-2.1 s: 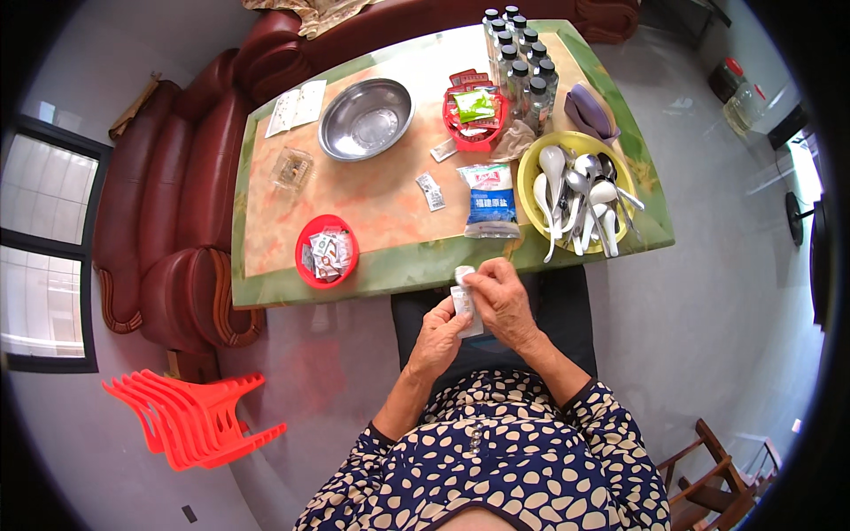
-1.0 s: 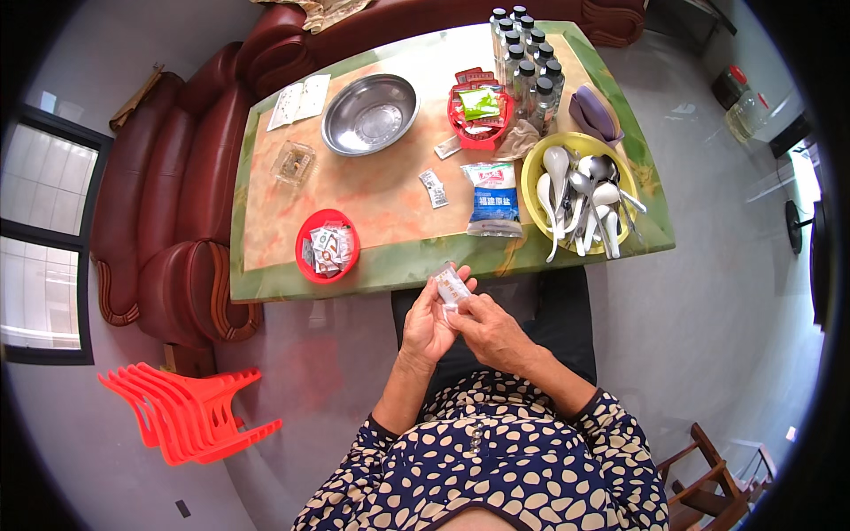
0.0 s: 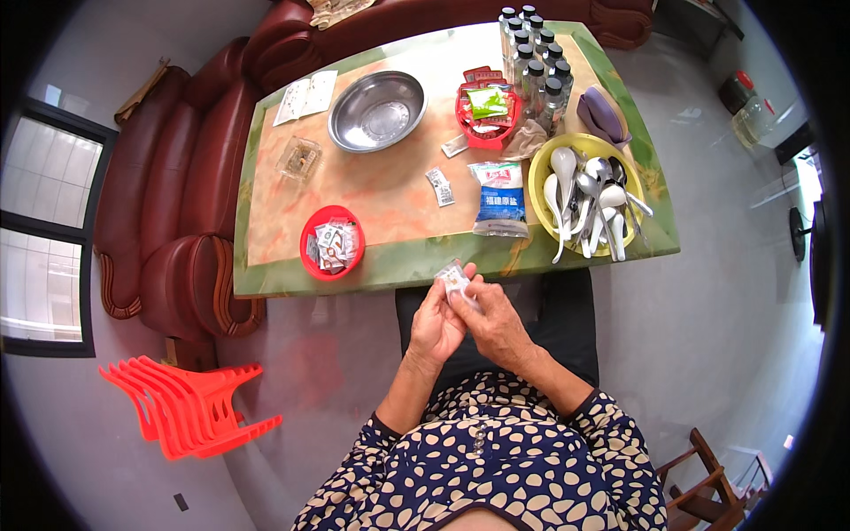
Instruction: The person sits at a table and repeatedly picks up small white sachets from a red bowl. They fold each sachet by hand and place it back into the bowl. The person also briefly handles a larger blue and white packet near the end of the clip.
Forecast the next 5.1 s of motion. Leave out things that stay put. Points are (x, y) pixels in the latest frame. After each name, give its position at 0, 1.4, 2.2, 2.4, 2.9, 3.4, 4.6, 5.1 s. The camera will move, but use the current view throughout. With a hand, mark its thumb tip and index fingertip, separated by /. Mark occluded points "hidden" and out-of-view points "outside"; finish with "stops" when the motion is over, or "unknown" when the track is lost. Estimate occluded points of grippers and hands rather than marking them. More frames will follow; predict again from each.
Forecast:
white tissue: (456, 289) (473, 270) (460, 284) (456, 315) (468, 315) (477, 308) (477, 289) (493, 275)
white sachet: (453, 277) (464, 299) (460, 293) (430, 289) (326, 248) hidden hidden hidden
small white printed sachet: (444, 195) (444, 195) (444, 195) (444, 195) (444, 195) (444, 195) (480, 291) (480, 292)
left hand: (438, 280)/(458, 263) (444, 288)/(465, 277) (447, 290)/(462, 278) (424, 285)/(426, 270) (334, 250)/(324, 249) (421, 212)/(406, 210) (489, 303)/(492, 292) (483, 306)/(481, 286)
right hand: (468, 318)/(455, 295) (481, 297)/(470, 270) (471, 313)/(456, 290) (474, 328)/(456, 315) (481, 324)/(467, 314) (488, 321)/(479, 311) (490, 295)/(487, 287) (500, 290)/(500, 280)

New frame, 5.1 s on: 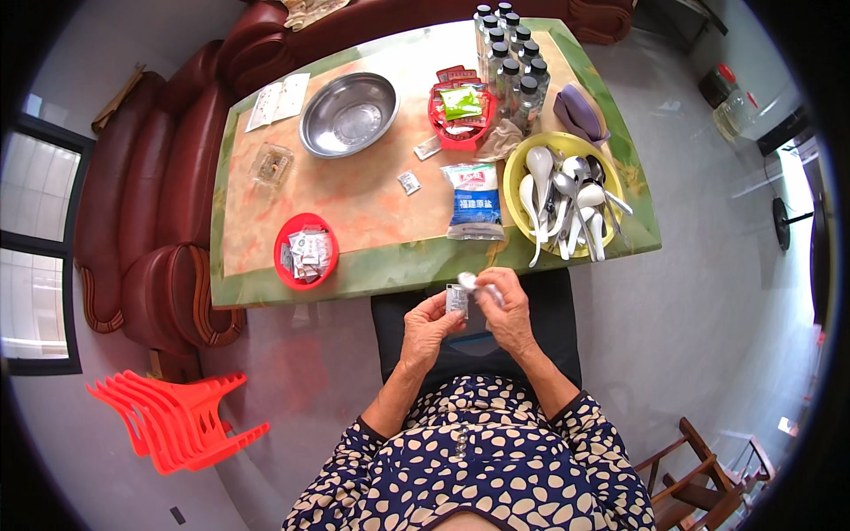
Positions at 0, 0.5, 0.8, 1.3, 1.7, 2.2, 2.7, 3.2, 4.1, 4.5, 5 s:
white tissue: (469, 280) (464, 283) (455, 285) (453, 294) (456, 284) (448, 294) (472, 296) (460, 286) (454, 297) (441, 313) (444, 320)
small white printed sachet: (456, 300) (458, 307) (456, 309) (439, 284) (446, 290) (442, 285) (452, 295) (447, 299) (432, 296) (444, 293) (444, 299)
left hand: (460, 312)/(458, 291) (459, 311)/(460, 297) (442, 301)/(449, 293) (436, 292)/(443, 281) (440, 298)/(449, 286) (435, 296)/(444, 283) (446, 300)/(448, 285) (435, 298)/(447, 282) (428, 295)/(431, 279) (433, 294)/(443, 280) (430, 296)/(440, 281)
right hand: (477, 296)/(476, 285) (470, 297)/(468, 287) (472, 297)/(468, 287) (463, 309)/(460, 300) (466, 299)/(462, 288) (461, 312)/(453, 299) (463, 302)/(461, 288) (466, 309)/(462, 284) (461, 319)/(456, 290) (454, 325)/(445, 303) (461, 329)/(446, 312)

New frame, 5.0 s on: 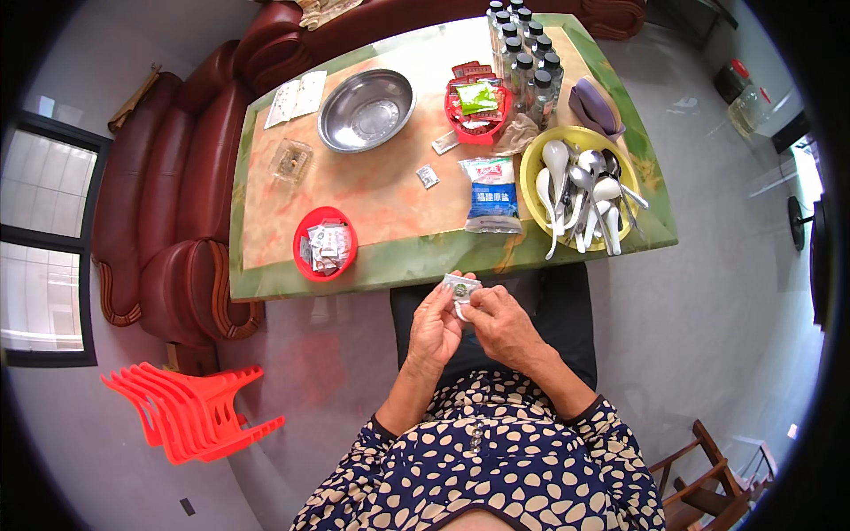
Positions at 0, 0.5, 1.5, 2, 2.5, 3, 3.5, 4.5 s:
white tissue: (461, 311) (487, 286) (455, 297) (460, 293) (463, 295) (460, 296) (469, 336) (481, 327)
small white printed sachet: (461, 288) (447, 290) (453, 295) (457, 298) (457, 310) (458, 311) (436, 298) hidden
left hand: (447, 287)/(458, 273) (438, 288)/(439, 273) (470, 307)/(460, 280) (447, 295)/(460, 282) (442, 301)/(453, 288) (442, 301)/(456, 288) (433, 297)/(431, 283) (351, 215)/(341, 209)
right hand: (478, 320)/(463, 303) (496, 304)/(489, 285) (468, 317)/(456, 297) (475, 319)/(457, 299) (475, 314)/(465, 295) (472, 321)/(458, 300) (484, 345)/(469, 340) (491, 335)/(483, 331)

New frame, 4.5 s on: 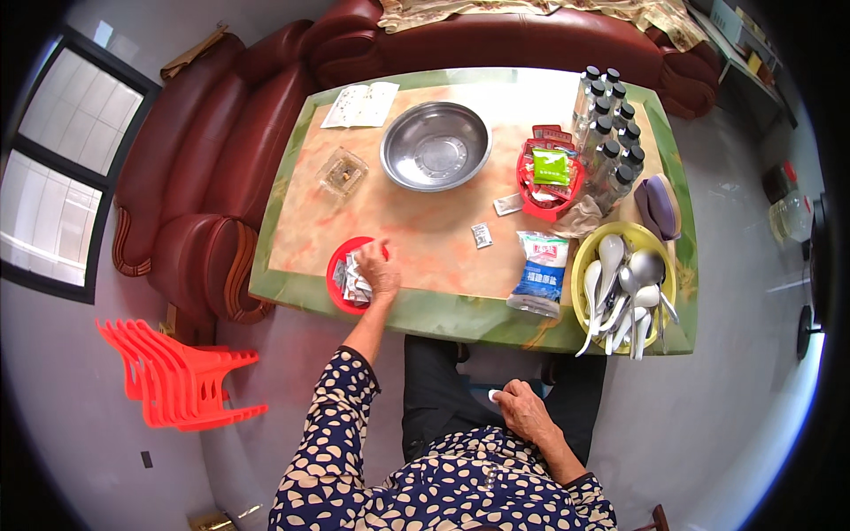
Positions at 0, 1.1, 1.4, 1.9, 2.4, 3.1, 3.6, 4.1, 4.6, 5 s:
white tissue: (494, 396) (507, 370) (501, 362) (515, 358) (490, 395) (497, 365) (487, 399) (482, 386) (486, 397) (494, 371)
small white printed sachet: (481, 235) (479, 310) (516, 363) (514, 389) (501, 394) (498, 398) (495, 392) (493, 382) (487, 385) (488, 388)
left hand: (394, 249)/(385, 241) (477, 312)/(474, 305) (507, 369)/(514, 354) (504, 380)/(513, 356) (483, 376)/(496, 365) (479, 368)/(493, 359) (475, 369)/(491, 361) (472, 361)/(487, 353) (463, 358)/(481, 352) (469, 356)/(498, 345)
right hand: (501, 405)/(496, 399) (516, 383)/(514, 371) (506, 375)/(503, 365) (513, 381)/(514, 363) (507, 402)/(496, 395) (502, 387)/(499, 366) (497, 414)/(488, 401) (494, 405)/(480, 388) (500, 410)/(488, 399) (493, 394)/(495, 370)

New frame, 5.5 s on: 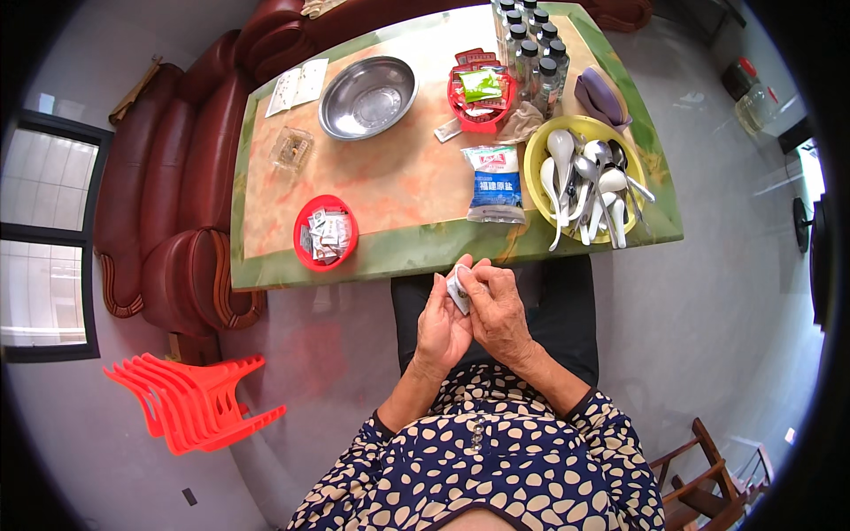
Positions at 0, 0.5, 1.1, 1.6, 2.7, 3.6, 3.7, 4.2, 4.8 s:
white tissue: (460, 275) (462, 295) (469, 284) (467, 291) (448, 285) (458, 260) (457, 268) (460, 276) (433, 336)
small white printed sachet: (457, 292) (452, 286) (457, 295) (458, 294) (455, 276) (447, 272) (445, 269) (451, 267) (431, 274)
left hand: (436, 275)/(470, 257) (435, 272)/(455, 253) (441, 282)/(458, 267) (442, 278)/(454, 267) (434, 277)/(462, 265) (446, 275)/(455, 258) (441, 272)/(450, 256) (439, 272)/(456, 257) (416, 271)/(425, 257)
right hand: (465, 302)/(462, 272) (471, 318)/(460, 295) (483, 302)/(470, 279) (486, 303)/(472, 280) (461, 308)/(449, 287) (470, 282)/(462, 259) (467, 290)/(460, 270) (462, 298)/(451, 277) (460, 342)/(424, 327)

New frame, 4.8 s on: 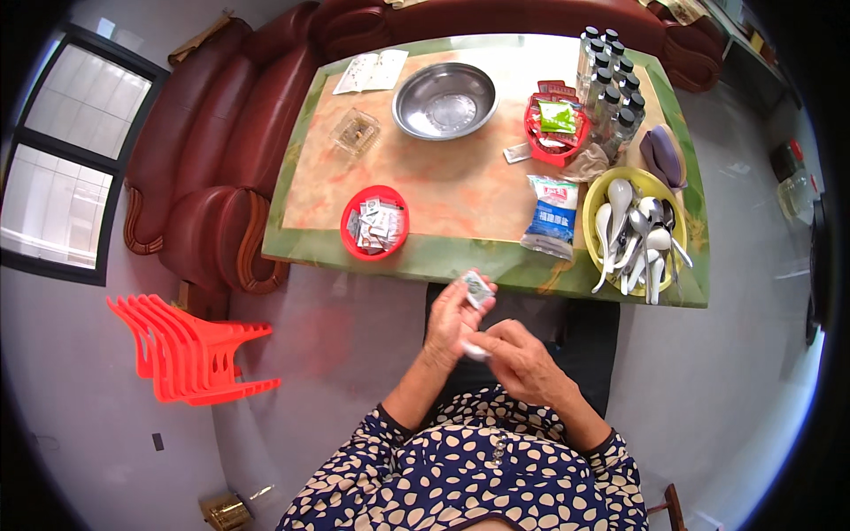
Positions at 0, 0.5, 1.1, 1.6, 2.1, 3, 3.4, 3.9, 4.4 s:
white tissue: (474, 349) hidden hidden (415, 295) (520, 317) (542, 317) (508, 254) (508, 278) (510, 285)
small white printed sachet: (475, 288) (399, 269) (359, 226) hidden hidden hidden hidden hidden hidden
white sachet: (517, 153) (517, 153) (517, 153) (517, 153) (517, 153) (495, 206) (506, 274) (503, 303) (513, 304)
round red plastic bowl: (375, 222) (375, 222) (375, 222) (387, 235) (427, 215) stops
left hand: (463, 282)/(474, 270) (400, 264)/(387, 259) (365, 223)/(353, 214) (361, 252)/(362, 246) (437, 206)/(421, 190) (498, 210)/(496, 204) (502, 260)/(510, 250) (498, 284)/(510, 267) (494, 292)/(515, 278)
right hand: (497, 360)/(469, 339) outside (397, 443)/(377, 428) (437, 322)/(400, 288) (529, 328)/(521, 304) (543, 313)/(539, 302) (519, 274)/(513, 252) (513, 302)/(508, 273) (515, 304)/(516, 279)

